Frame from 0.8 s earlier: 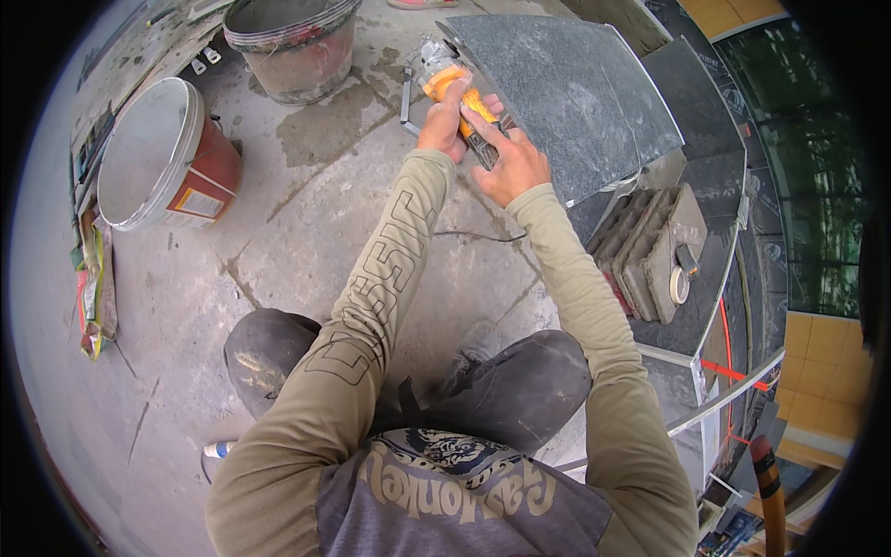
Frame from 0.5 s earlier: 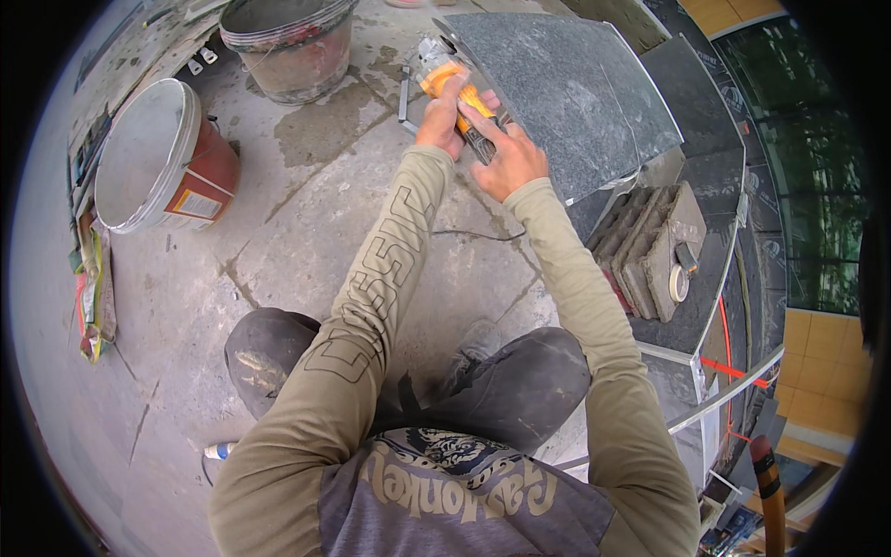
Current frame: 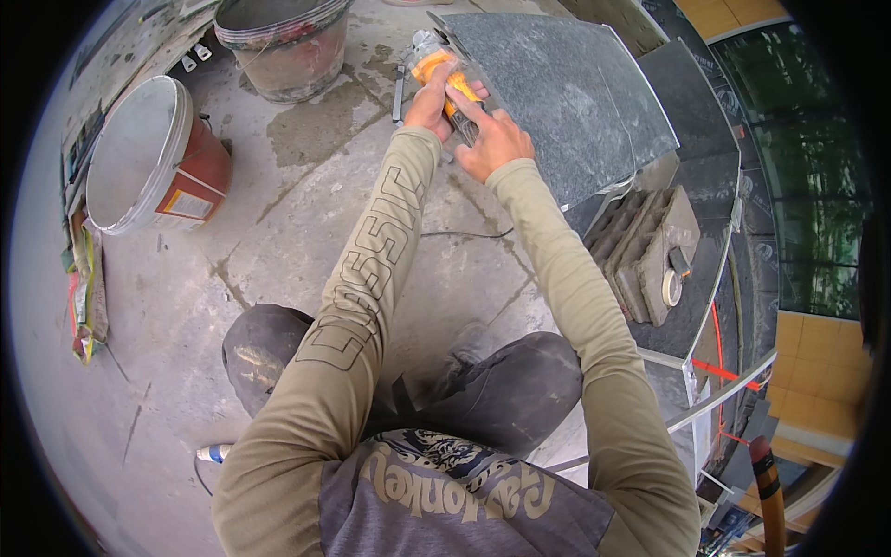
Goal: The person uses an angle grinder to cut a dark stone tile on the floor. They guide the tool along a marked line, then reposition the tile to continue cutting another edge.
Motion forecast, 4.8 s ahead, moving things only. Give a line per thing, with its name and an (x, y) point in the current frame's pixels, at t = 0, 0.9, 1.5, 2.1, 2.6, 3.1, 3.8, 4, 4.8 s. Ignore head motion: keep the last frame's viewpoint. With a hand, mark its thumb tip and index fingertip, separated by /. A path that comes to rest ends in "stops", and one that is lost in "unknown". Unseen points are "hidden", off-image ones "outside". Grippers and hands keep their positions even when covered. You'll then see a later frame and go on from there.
orange angle grinder: (445, 84) (454, 98) (452, 94) (447, 87) (455, 97) (459, 106) (451, 93) (449, 90) (457, 109)
left hand: (451, 61)/(458, 68) (458, 79)/(463, 82) (454, 76)/(461, 79) (449, 65)/(457, 71) (459, 76)/(463, 80) (462, 84)/(467, 87) (455, 71)/(461, 76) (454, 69)/(460, 74) (461, 84)/(468, 88)
right hand: (468, 150)/(453, 93) (478, 175)/(463, 114) (477, 170)/(460, 110) (468, 158)/(455, 100) (477, 170)/(464, 110) (482, 181)/(468, 119) (473, 162)/(458, 105) (469, 159)/(457, 102) (481, 181)/(468, 122)

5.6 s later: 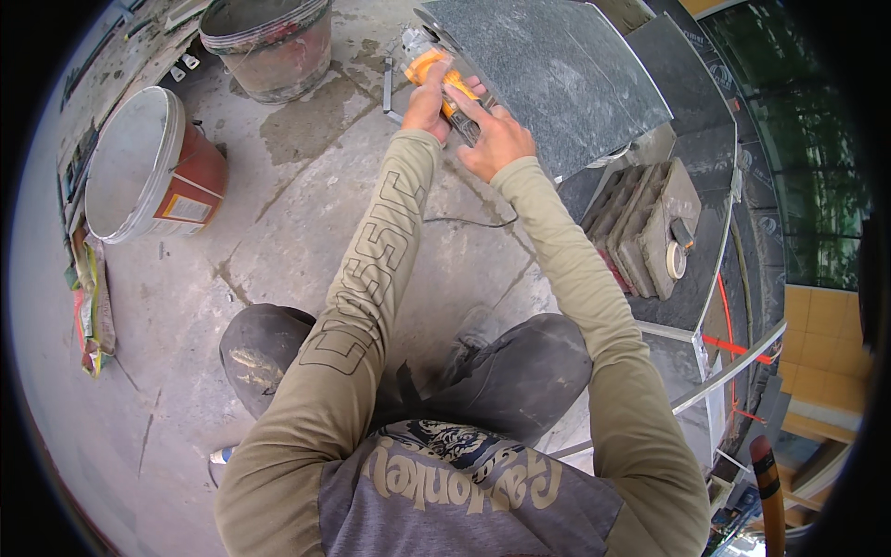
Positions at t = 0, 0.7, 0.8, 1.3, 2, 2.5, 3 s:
orange angle grinder: (440, 82) (446, 93) (447, 94) (451, 99) (443, 82) (450, 95) (453, 102)
left hand: (444, 60)/(452, 65) (450, 71)/(455, 73) (450, 71)/(455, 73) (452, 77)/(461, 77) (435, 59)/(454, 66) (442, 73)/(462, 80) (447, 78)/(464, 83)
right hand: (470, 150)/(452, 92) (472, 160)/(459, 102) (472, 162)/(459, 103) (479, 166)/(464, 105) (469, 146)/(457, 87) (477, 164)/(464, 102) (479, 172)/(469, 109)

